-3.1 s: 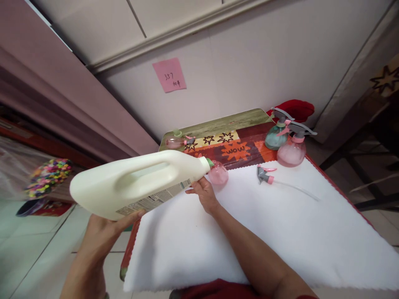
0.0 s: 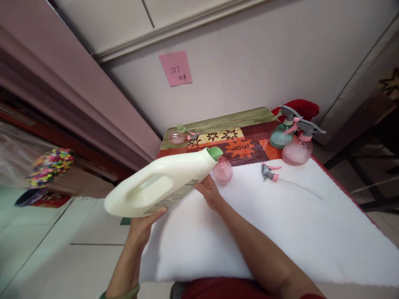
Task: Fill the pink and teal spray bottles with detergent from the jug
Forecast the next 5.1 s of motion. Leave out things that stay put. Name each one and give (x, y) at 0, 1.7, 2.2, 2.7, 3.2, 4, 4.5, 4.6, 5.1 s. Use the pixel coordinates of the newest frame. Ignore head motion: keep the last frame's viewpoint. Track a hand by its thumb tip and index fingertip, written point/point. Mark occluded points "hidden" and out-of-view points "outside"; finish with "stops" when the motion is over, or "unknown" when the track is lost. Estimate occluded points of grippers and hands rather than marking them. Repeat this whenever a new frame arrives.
white detergent jug with green spout: (161, 183) (138, 190) stops
pink translucent spray bottle body: (223, 171) (223, 171) (223, 171) (222, 168) (214, 175) (212, 196) (213, 198) (213, 199) (213, 204)
grey and pink spray head with tube: (270, 173) (270, 173) (269, 174) (363, 173) outside (277, 173) (260, 171) (263, 170) (234, 170)
left hand: (167, 206)/(156, 188) (136, 204)/(129, 205) (180, 214)/(157, 202) (232, 174)/(213, 161) (220, 182)/(209, 168) (200, 190)/(214, 186) (199, 191)/(217, 187) (198, 192)/(218, 188) (199, 207)/(220, 193)
right hand: (192, 186)/(194, 170) (274, 204)/(275, 192) (272, 181)/(271, 174) (369, 195)/(363, 192) outside (262, 194)/(268, 187) (249, 190)/(255, 187) (249, 188)/(253, 185) (228, 187)/(227, 179)

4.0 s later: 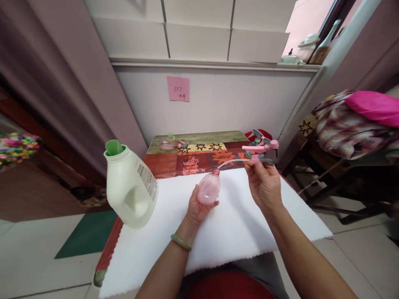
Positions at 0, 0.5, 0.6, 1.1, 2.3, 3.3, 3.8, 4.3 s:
grey and pink spray head with tube: (262, 152) (251, 155) (253, 154) (231, 160) (231, 162) (233, 164) stops
left hand: (199, 184)/(209, 182) (199, 184)/(212, 183) (198, 184)/(213, 184) (203, 192)/(216, 185) (197, 187)/(221, 192) (221, 203)/(206, 182) (196, 186)/(214, 185) (209, 190)/(209, 182)
right hand: (256, 160)/(258, 160) (248, 163)/(249, 164) (248, 162)/(248, 163) (230, 169)/(227, 166) (231, 166)/(224, 169) (233, 166)/(226, 170) (228, 173)/(226, 173) (227, 171)/(223, 170)

